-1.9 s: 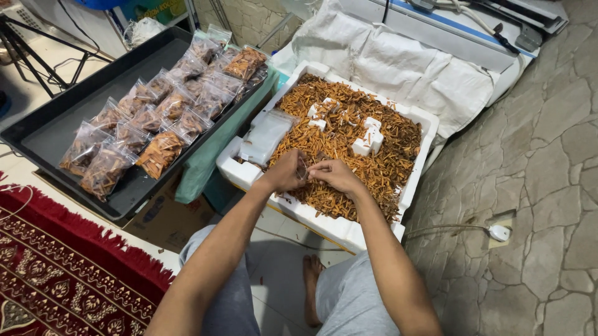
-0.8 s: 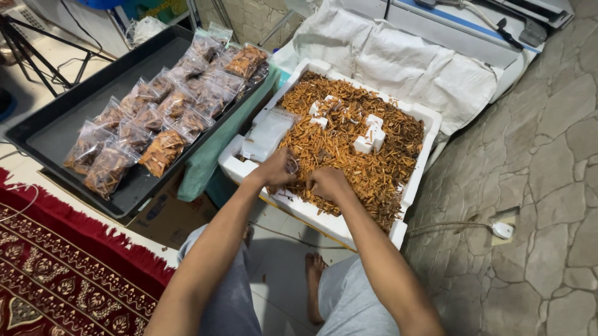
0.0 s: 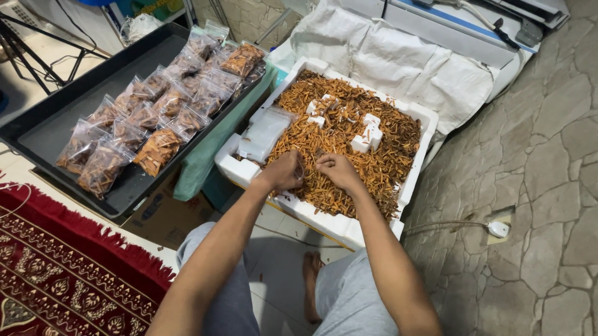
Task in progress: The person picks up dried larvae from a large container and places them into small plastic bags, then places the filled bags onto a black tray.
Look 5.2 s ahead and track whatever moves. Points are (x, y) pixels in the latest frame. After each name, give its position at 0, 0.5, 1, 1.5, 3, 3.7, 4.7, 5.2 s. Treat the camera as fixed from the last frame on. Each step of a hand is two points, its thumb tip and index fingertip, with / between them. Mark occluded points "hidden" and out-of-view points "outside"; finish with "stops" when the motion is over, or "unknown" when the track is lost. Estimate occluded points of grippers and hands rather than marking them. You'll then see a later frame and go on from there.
small clear plastic bag of dried larvae: (298, 172) (298, 172) (296, 169) (296, 169) (299, 172) (293, 159) (322, 135) (318, 144)
left hand: (303, 186)/(299, 161) (303, 186)/(299, 160) (304, 182)/(298, 158) (303, 181)/(298, 157) (303, 186)/(300, 161) (281, 142)/(291, 112) (312, 147)/(309, 143) (308, 140)/(307, 139)
right hand: (318, 165)/(317, 162) (330, 153)/(329, 153) (370, 173)/(375, 180) (363, 153)/(366, 151) (310, 164)/(310, 160) (342, 157)/(339, 156) (326, 143)/(331, 141) (335, 139)/(337, 137)

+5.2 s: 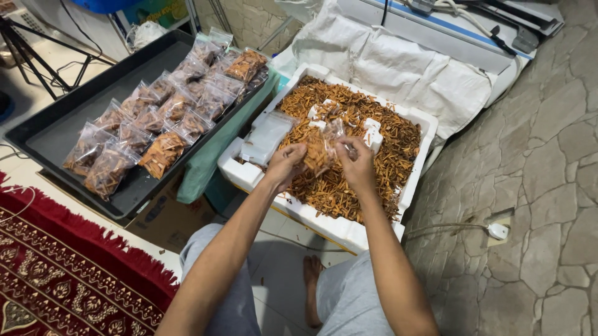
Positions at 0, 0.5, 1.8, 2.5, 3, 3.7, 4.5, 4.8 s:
small clear plastic bag of dried larvae: (319, 150) (334, 155) (330, 158) (321, 170) (315, 176) (308, 171) (298, 151) (300, 152)
left hand: (309, 146)/(308, 145) (298, 156)/(300, 157) (361, 197)/(359, 194) (358, 309)/(354, 298) (311, 177)/(317, 173) (311, 184)/(310, 171) (297, 163)/(291, 156) (300, 168)/(291, 148)
right hand: (336, 145)/(337, 143) (341, 152)/(344, 152) (340, 149)/(341, 152) (334, 150)/(331, 154) (324, 158)/(322, 164) (329, 152)/(326, 146) (302, 180)/(307, 163) (301, 175)/(310, 151)

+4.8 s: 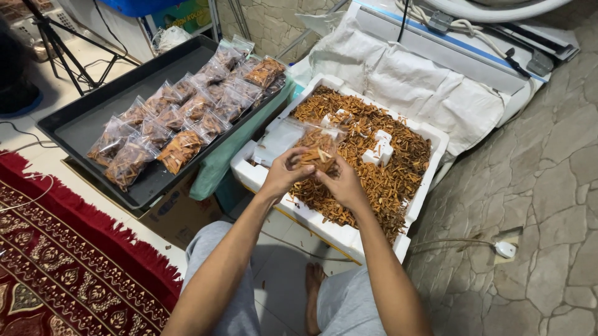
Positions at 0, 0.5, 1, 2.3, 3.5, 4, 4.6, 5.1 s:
small clear plastic bag of dried larvae: (317, 152) (314, 158) (315, 159) (319, 161) (340, 164) (329, 164) (326, 172) (324, 172)
left hand: (316, 168)/(308, 148) (317, 178)/(311, 159) (320, 172)/(314, 155) (314, 165)/(306, 158) (305, 176)/(309, 178) (306, 171)/(309, 175) (314, 169)/(316, 169) (320, 174)/(316, 165)
right hand: (316, 174)/(326, 152) (327, 167)/(326, 160) (328, 167)/(328, 158) (331, 158)/(332, 152) (348, 157)/(350, 159) (335, 157)/(336, 158) (330, 180)/(332, 187) (325, 182)/(334, 188)

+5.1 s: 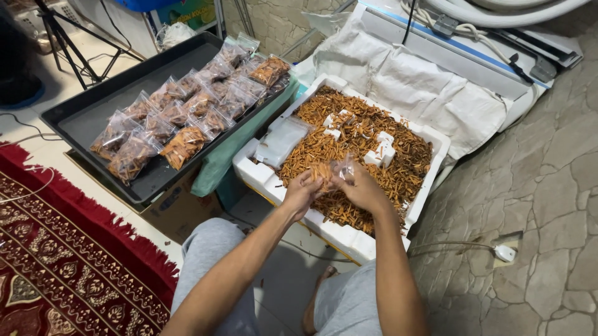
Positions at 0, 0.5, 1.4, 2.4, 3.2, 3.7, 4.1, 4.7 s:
small clear plastic bag of dried larvae: (328, 175) (326, 175) (325, 175) (325, 175) (327, 176) (325, 177) (324, 178) (317, 194)
left hand: (323, 177)/(319, 168) (322, 172)/(316, 168) (316, 170)/(316, 172) (315, 166)/(317, 173) (318, 171)/(324, 171) (313, 168)/(320, 169) (309, 165)/(310, 173) (332, 201)/(336, 174)
right hand: (330, 186)/(338, 192) (335, 172)/(333, 168) (334, 171)/(335, 161) (331, 174)/(330, 183) (342, 166)/(336, 175) (331, 170)/(328, 175) (336, 169)/(332, 173) (324, 178)/(319, 185)

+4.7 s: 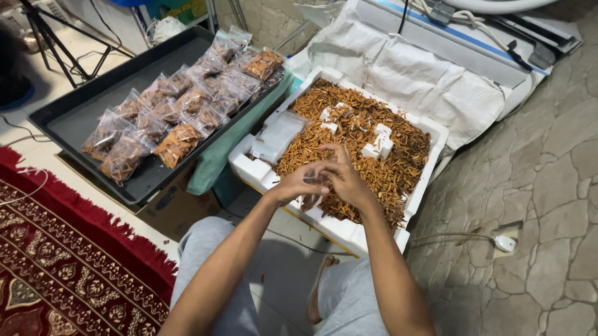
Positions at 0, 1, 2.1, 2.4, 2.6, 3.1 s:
small clear plastic bag of dried larvae: (313, 187) (303, 168) (309, 178) (308, 176) (304, 171) (303, 171)
left hand: (328, 194)/(332, 167) (308, 182)/(307, 160) (315, 188)/(312, 166) (316, 186)/(311, 164) (310, 180)/(307, 158) (310, 180)/(306, 157)
right hand: (319, 171)/(315, 178) (356, 183)/(357, 188) (322, 172)/(324, 171) (317, 173)/(319, 172) (329, 172)/(331, 171) (327, 189)/(330, 191)

